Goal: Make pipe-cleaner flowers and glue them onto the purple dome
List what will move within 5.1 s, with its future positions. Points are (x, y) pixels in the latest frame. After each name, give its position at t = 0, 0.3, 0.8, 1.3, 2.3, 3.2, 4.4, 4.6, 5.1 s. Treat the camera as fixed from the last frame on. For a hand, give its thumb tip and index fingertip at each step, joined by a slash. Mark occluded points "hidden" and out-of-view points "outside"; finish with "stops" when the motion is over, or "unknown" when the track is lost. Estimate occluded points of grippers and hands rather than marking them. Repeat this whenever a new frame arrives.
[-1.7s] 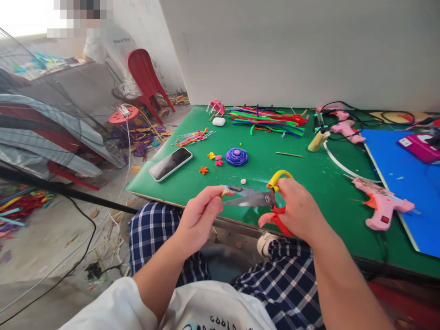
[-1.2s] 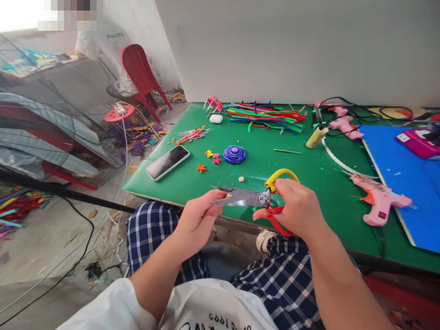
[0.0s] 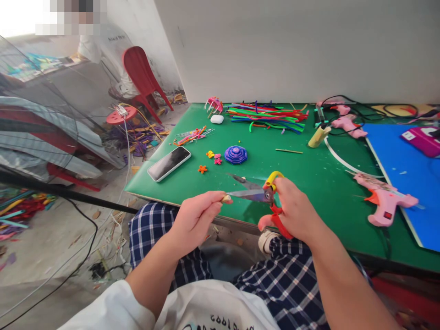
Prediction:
scissors with red and yellow handles: (267, 194) (261, 200) (261, 201) (260, 200) (254, 210) (264, 204) (255, 213) (263, 205) (266, 202)
thin wooden stick: (226, 200) (228, 200) (229, 200) (227, 199) (221, 212) (222, 210) (224, 210) (225, 209) (228, 201)
left hand: (218, 203)/(230, 202) (218, 204)/(229, 206) (220, 203)/(229, 209) (219, 204)/(230, 206) (219, 208)/(217, 228) (221, 204)/(220, 226) (220, 216)/(212, 232) (224, 204)/(220, 222) (225, 208)/(233, 206)
right hand: (252, 219)/(268, 195) (249, 228)/(264, 199) (249, 224)/(267, 202) (250, 222)/(266, 199) (245, 231)/(261, 211) (252, 227)/(265, 202) (246, 230)/(269, 216) (252, 223)/(271, 209) (252, 218)/(269, 199)

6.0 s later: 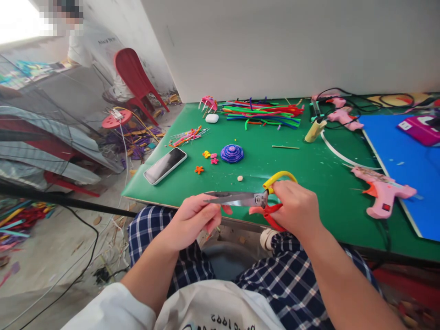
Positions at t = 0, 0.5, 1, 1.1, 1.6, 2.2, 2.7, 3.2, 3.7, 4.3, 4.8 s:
scissors with red and yellow handles: (260, 200) (259, 200) (257, 200) (257, 200) (265, 195) (257, 203) (254, 203) (248, 203) (265, 187) (269, 188) (258, 197)
thin wooden stick: (222, 202) (221, 202) (220, 200) (220, 199) (219, 197) (222, 207) (221, 202) (219, 200) (217, 197) (222, 188) (222, 188)
left hand: (218, 203)/(228, 214) (217, 205)/(218, 222) (212, 206)/(224, 214) (212, 205)/(223, 214) (213, 199)/(222, 208) (222, 208)/(214, 227) (219, 204)/(212, 221) (214, 201)/(222, 213) (219, 196)/(204, 215) (224, 191)/(231, 195) (220, 192)/(222, 191)
right hand: (252, 208)/(270, 197) (249, 215)/(265, 193) (248, 212)/(265, 197) (248, 211)/(266, 197) (249, 211)/(265, 193) (245, 224)/(260, 195) (244, 221)/(258, 195) (239, 217)/(254, 201) (250, 200)/(267, 192) (253, 201)/(270, 194) (248, 213)/(265, 198)

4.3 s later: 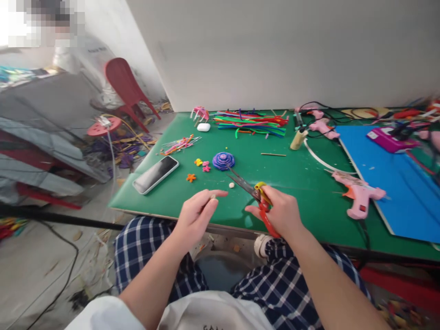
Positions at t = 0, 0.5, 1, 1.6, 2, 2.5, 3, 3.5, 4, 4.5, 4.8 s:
scissors with red and yellow handles: (257, 194) (247, 204) (245, 207) (246, 208) (245, 209) (254, 203) (245, 210) stops
thin wooden stick: (212, 197) (212, 197) (211, 201) (212, 201) (209, 202) (204, 204) (211, 209) stops
left hand: (214, 199)/(221, 204) (210, 201)/(212, 199) (209, 202)/(211, 201) (208, 204)/(211, 203) (206, 205)/(210, 206) (201, 205)/(209, 205) (208, 209)/(214, 212) (208, 210)/(214, 212) (208, 210)/(216, 211) (207, 209)/(215, 212) (207, 209)/(213, 215)
right hand: (243, 208)/(259, 200) (238, 220)/(254, 204) (237, 221)/(253, 207) (238, 221)/(256, 212) (237, 226)/(257, 216) (240, 224)/(256, 208) (236, 229)/(249, 205) (235, 231)/(250, 207) (236, 230)/(250, 206) (237, 224)/(252, 209) (237, 223)/(254, 212)

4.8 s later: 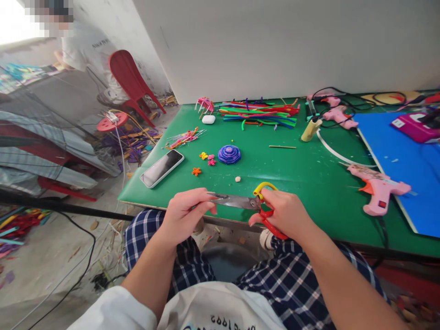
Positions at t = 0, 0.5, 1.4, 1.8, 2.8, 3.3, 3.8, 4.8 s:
scissors with red and yellow handles: (253, 204) (254, 204) (254, 206) (253, 207) (255, 204) (254, 205) (252, 209) (263, 201)
left hand: (214, 203)/(220, 209) (215, 202)/(221, 210) (215, 204)/(208, 223) (214, 204)/(210, 222) (215, 204)/(219, 209) (219, 204)/(216, 217) (215, 205)/(212, 222) (214, 200)/(224, 198)
right hand: (245, 217)/(262, 207) (244, 226)/(261, 205) (245, 221)/(258, 204) (245, 221)/(260, 207) (245, 226)/(261, 205) (245, 225)/(261, 205) (244, 226)/(261, 210) (249, 219)/(265, 204)

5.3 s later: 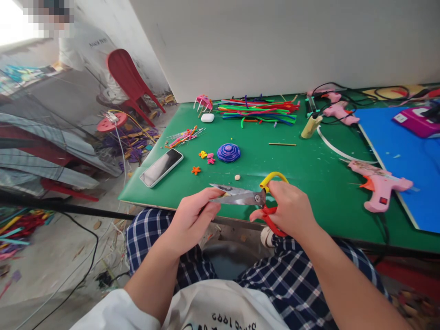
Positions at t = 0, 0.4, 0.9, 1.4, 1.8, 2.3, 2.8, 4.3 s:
scissors with red and yellow handles: (258, 198) (258, 197) (266, 191) (257, 196) (255, 197) (253, 198) (258, 190) (251, 197)
right hand: (249, 211)/(266, 197) (249, 208)/(268, 198) (251, 207)/(269, 195) (246, 217)/(263, 197) (245, 219)/(262, 195) (245, 211)/(261, 194) (251, 199)/(267, 194) (244, 208)/(261, 198)

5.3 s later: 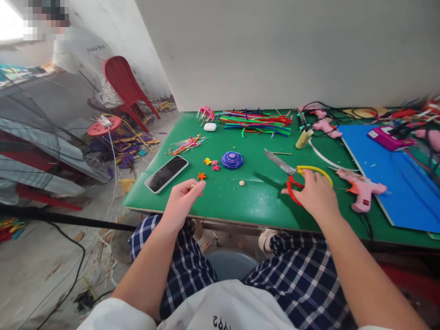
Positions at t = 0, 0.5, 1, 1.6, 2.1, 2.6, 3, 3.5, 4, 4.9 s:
scissors with red and yellow handles: (292, 172) (293, 182) (287, 182) stops
thin wooden stick: hidden (190, 187) (203, 189) (203, 186) (204, 189) (199, 189) (191, 173) (182, 174) (197, 193) (190, 200)
left hand: (207, 183)/(200, 197) (193, 163)/(199, 163) (202, 167)/(204, 173) (196, 176)/(203, 178) (196, 189)/(196, 172) (195, 182)/(198, 180) (174, 176)/(181, 169) (169, 184)/(169, 171) (197, 199)/(202, 193) (188, 204)/(192, 196)
right hand: (286, 188)/(302, 174) (291, 191)/(302, 182) (200, 205)/(195, 197) (209, 191)/(205, 186) (224, 191)/(225, 189) (238, 183)/(238, 180) (229, 188)/(235, 178) (207, 203)/(207, 191) (198, 186)/(190, 181) (305, 194)/(314, 193)

